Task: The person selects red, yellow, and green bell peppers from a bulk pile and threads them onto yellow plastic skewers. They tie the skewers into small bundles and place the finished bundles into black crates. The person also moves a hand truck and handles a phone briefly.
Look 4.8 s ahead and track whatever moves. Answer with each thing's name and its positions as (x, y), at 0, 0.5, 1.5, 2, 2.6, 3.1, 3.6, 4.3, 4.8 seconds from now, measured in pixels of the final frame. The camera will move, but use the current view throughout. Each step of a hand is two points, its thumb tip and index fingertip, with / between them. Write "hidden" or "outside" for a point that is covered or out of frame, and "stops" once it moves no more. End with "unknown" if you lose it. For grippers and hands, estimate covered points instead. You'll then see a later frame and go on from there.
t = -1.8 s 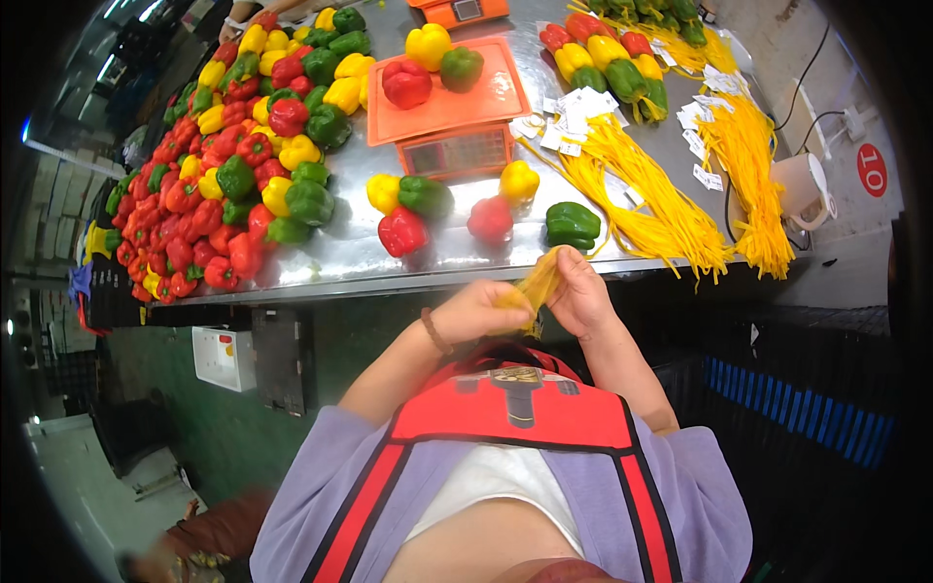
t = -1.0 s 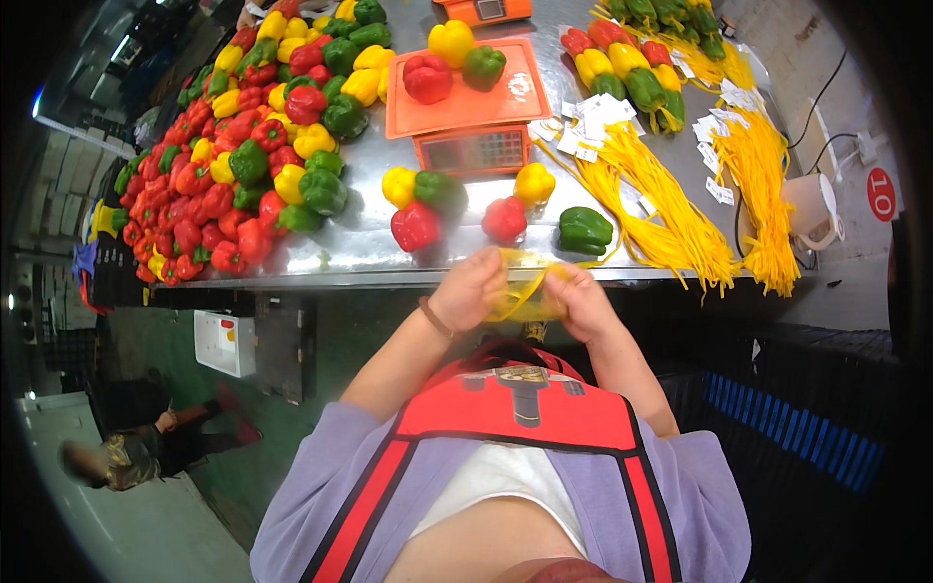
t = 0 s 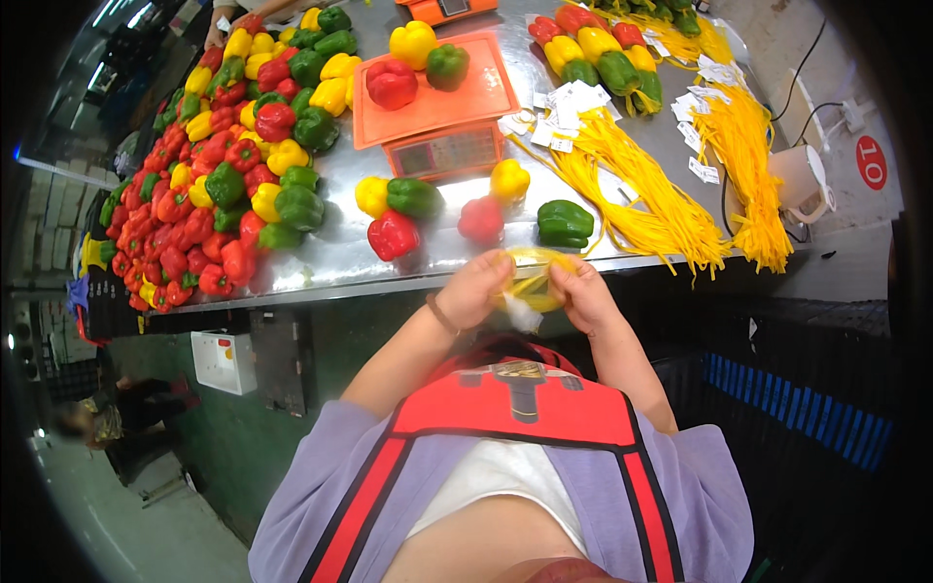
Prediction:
yellow mesh net bag: (532, 281) (552, 283) (542, 230) (553, 216) (494, 238) (507, 247) (522, 179) (510, 175) (504, 186)
red bell pepper: (481, 220) (481, 220) (481, 220) (481, 220) (492, 242) (505, 241) (522, 168) (511, 162) (501, 171)
yellow bell pepper: (509, 181) (509, 181) (509, 181) (509, 181) (509, 181) (509, 181) (512, 185) (516, 192) (511, 202)
left hand: (509, 257)/(524, 264) (539, 253)/(545, 257) (530, 222)/(525, 204) (537, 215)/(531, 206) (468, 230)/(467, 227) (478, 234)/(482, 230) (489, 159)/(496, 160) (481, 163)/(485, 157) (480, 177)/(483, 177)
right hand: (551, 266)/(542, 263) (565, 285)/(549, 278) (561, 217)/(557, 205) (562, 208)/(555, 196) (506, 218)/(507, 214) (522, 213)/(512, 221) (535, 141)/(524, 151) (520, 150)/(517, 155) (517, 163)/(516, 175)

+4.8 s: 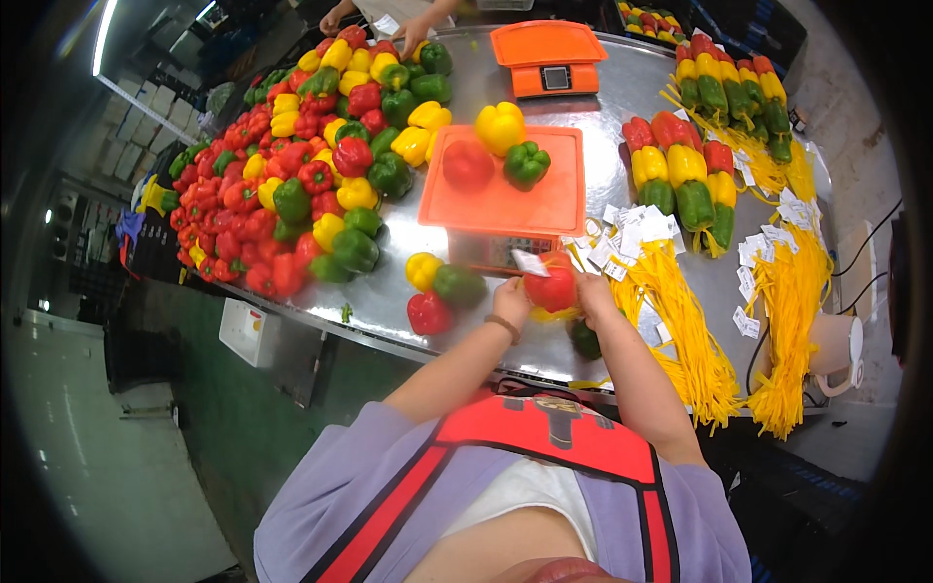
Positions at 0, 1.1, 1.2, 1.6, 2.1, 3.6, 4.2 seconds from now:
yellow mesh net bag: (551, 291) (541, 309) (529, 310) (609, 356) (576, 362) (631, 290) (570, 382)
red bell pepper: (551, 281) (542, 300) (531, 303) (619, 368) (576, 383) (658, 269) (571, 409)
yellow bell pepper: (551, 312) hidden hidden (599, 339) (574, 341) (617, 302) (568, 364)
left hand: (531, 277)/(535, 276) (519, 292)/(533, 286) (528, 294)/(541, 289) (592, 313)/(600, 321) (568, 322)/(578, 321) (609, 278)/(604, 275) (569, 340)/(577, 336)
right hand: (570, 273)/(566, 283) (546, 284)/(556, 299) (548, 280)/(556, 299) (627, 327)/(617, 323) (596, 339)/(600, 331) (635, 278)/(626, 287) (587, 353)/(593, 340)

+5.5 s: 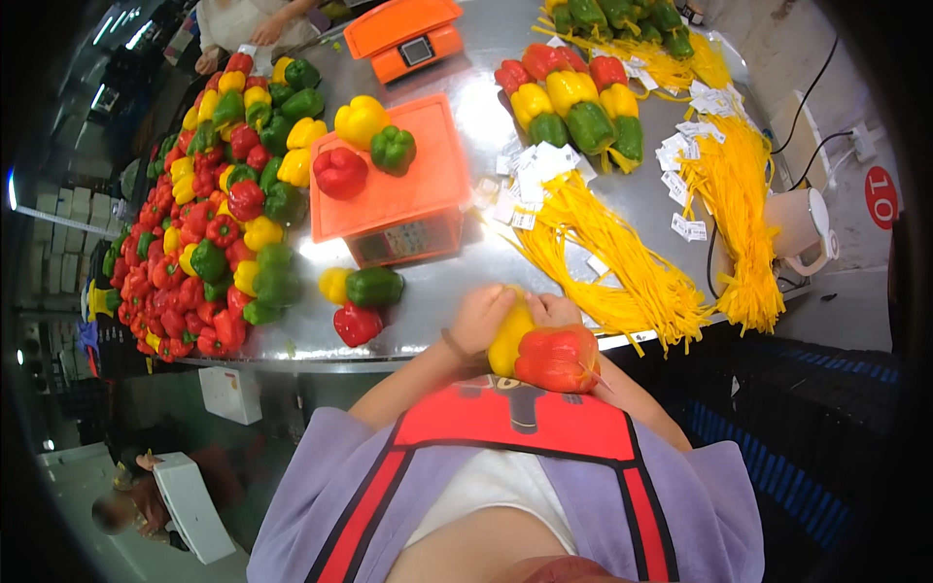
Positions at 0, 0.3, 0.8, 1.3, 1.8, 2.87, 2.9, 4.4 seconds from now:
yellow mesh net bag: (531, 347) (531, 342) (517, 332) (505, 303) (480, 314) (467, 329) (466, 330) (443, 295)
red bell pepper: (557, 359) (556, 349) (543, 330) (551, 351) (511, 377) (478, 368) (475, 366) (497, 330)
yellow bell pepper: (509, 340) (506, 340) (495, 338) (500, 309) (484, 334) (468, 348) (464, 348) (453, 300)
green bell pepper: hidden (519, 302) (497, 315) (485, 280) (432, 391) (413, 426) (407, 423) (379, 296)
left hand: (510, 292)/(512, 305) (511, 284)/(516, 292) (480, 284)/(497, 294) (463, 215)/(488, 212) (407, 266)/(411, 262) (464, 266)/(471, 264) (460, 260)/(467, 260) (366, 251)/(387, 239)
right hand: (528, 297)/(533, 307) (531, 306)/(530, 311) (513, 322)/(508, 313) (516, 236)/(522, 232) (506, 282)/(479, 231) (476, 296)/(489, 287) (472, 294)/(486, 285) (476, 334)/(466, 287)

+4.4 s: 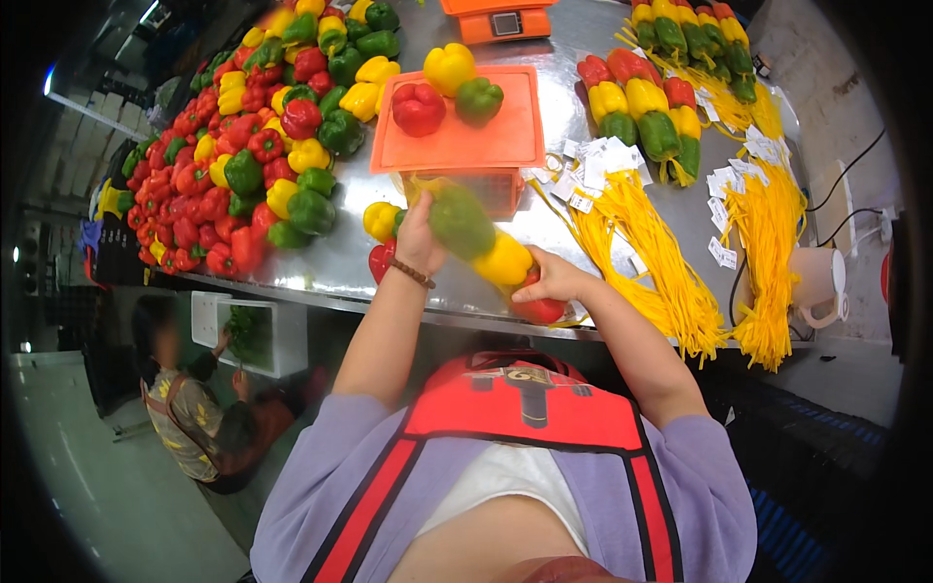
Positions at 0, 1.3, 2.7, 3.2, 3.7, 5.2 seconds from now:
yellow mesh net bag: (493, 252) (533, 245) (527, 281) (534, 262) (512, 226) (530, 270)
red bell pepper: (538, 299) (539, 278) (579, 350) (574, 308) (540, 278) (582, 271)
yellow bell pepper: (501, 259) (522, 270) (537, 308) (552, 284) (536, 246) (543, 269)
green bell pepper: (461, 222) (536, 229) (506, 236) (513, 232) (505, 219) (485, 269)
left hand: (426, 190)/(450, 183) (520, 188)/(541, 176) (461, 157)/(487, 174) (446, 152)/(479, 188) (453, 137)/(490, 181) (436, 253)/(451, 255)
right hand: (517, 298)/(512, 252) (573, 208)/(576, 193) (552, 281)/(495, 257) (536, 281)/(503, 203) (520, 271)/(512, 170) (567, 288)/(582, 254)

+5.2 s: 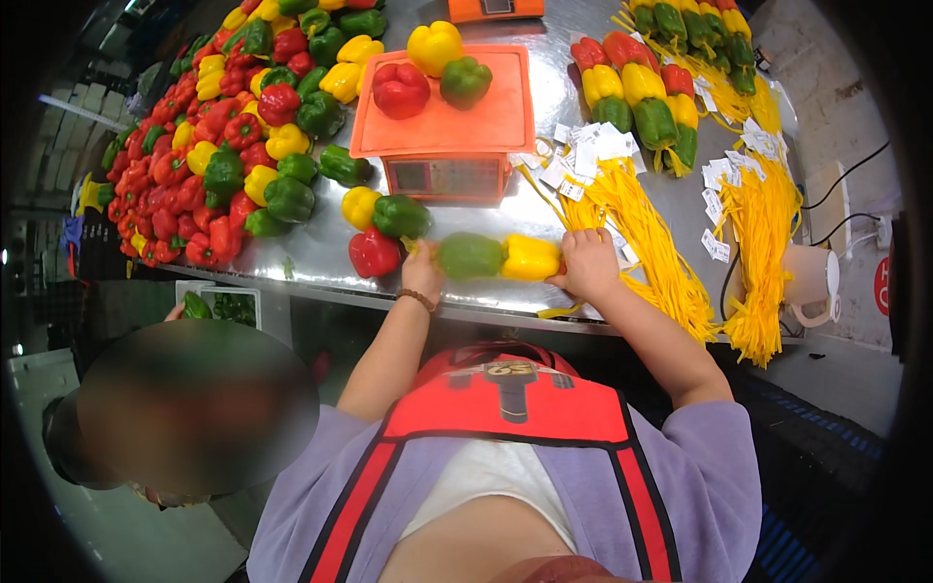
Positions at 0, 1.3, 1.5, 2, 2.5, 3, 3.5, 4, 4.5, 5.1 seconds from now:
yellow mesh net bag: (518, 258) (522, 261) (529, 266) (521, 265) (517, 239) (573, 227) (512, 275) (523, 233) (530, 257) (475, 235)
red bell pepper: (571, 261) (583, 267) (586, 275) (540, 302) (564, 305) (583, 307) (526, 322) (514, 283) hidden hidden
yellow bell pepper: (531, 258) (537, 260) (547, 257) (553, 280) (506, 263) (572, 258) (508, 307) (509, 269) hidden hidden
green bell pepper: (471, 257) (453, 258) (459, 262) (516, 263) (517, 237) (572, 181) (514, 255) (528, 222) (528, 219) (499, 211)
left hand: (420, 239)/(436, 241) (402, 239)/(418, 247) (404, 229)/(418, 239) (455, 172)/(467, 231) (617, 128)/(579, 158) (591, 97)/(569, 79) (549, 176)/(517, 161) (505, 173)/(496, 167) (519, 266)/(508, 260) (496, 211)/(467, 224)
right hand: (555, 278)/(571, 243) (451, 278)/(462, 246) (466, 290)/(464, 234) (536, 294)/(522, 172) (491, 272)/(552, 203) (613, 162)/(582, 107) (648, 212)/(618, 183) (574, 262)/(528, 274) (521, 228)/(499, 223) (468, 236)/(463, 230)

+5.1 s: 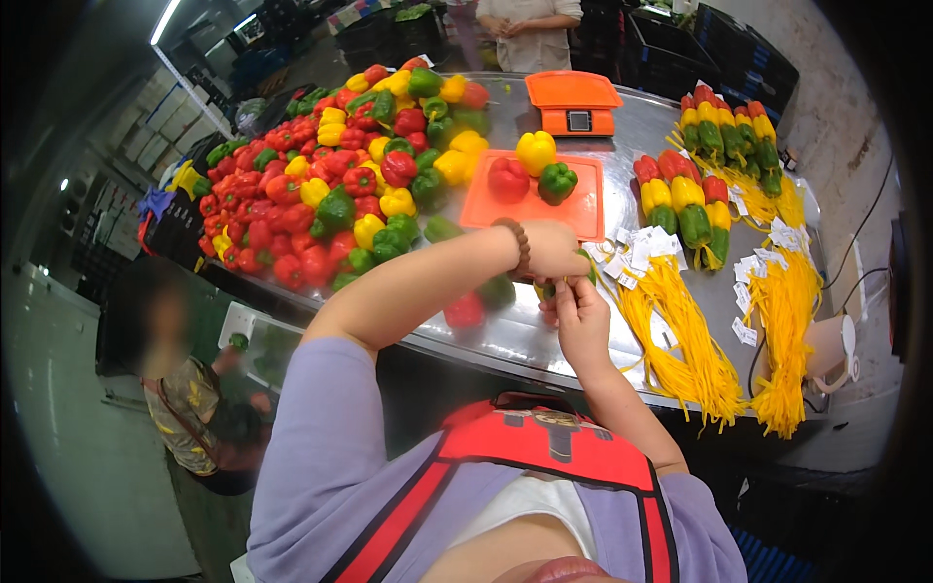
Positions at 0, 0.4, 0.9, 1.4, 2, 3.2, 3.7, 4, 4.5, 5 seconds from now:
yellow mesh net bag: (561, 286) (567, 270) (580, 281) (587, 302) (594, 309) (567, 293) stops
yellow bell pepper: hidden hidden (575, 294) hidden hidden hidden hidden (570, 324) (569, 316) (567, 312)
green bell pepper: (580, 270) (579, 254) (590, 261) (591, 296) (593, 312) (566, 290) (572, 293) (570, 294) (570, 288) (572, 281)
left hand: (579, 269)/(555, 279) (561, 256)/(556, 251) (571, 259)/(568, 257) (583, 288)/(585, 286) (579, 299)/(596, 301) (570, 265)/(572, 268) (572, 276)/(575, 276) (570, 269)/(571, 271) (570, 254)/(573, 262) (569, 248)/(569, 248)
right hand: (558, 283)/(552, 282) (554, 281)/(556, 277) (592, 282)/(595, 277) (610, 287)/(611, 279) (604, 288)/(606, 285) (580, 277)/(585, 269) (581, 281)/(589, 281) (583, 278)/(589, 275) (588, 280)/(585, 269) (587, 258)/(589, 251)

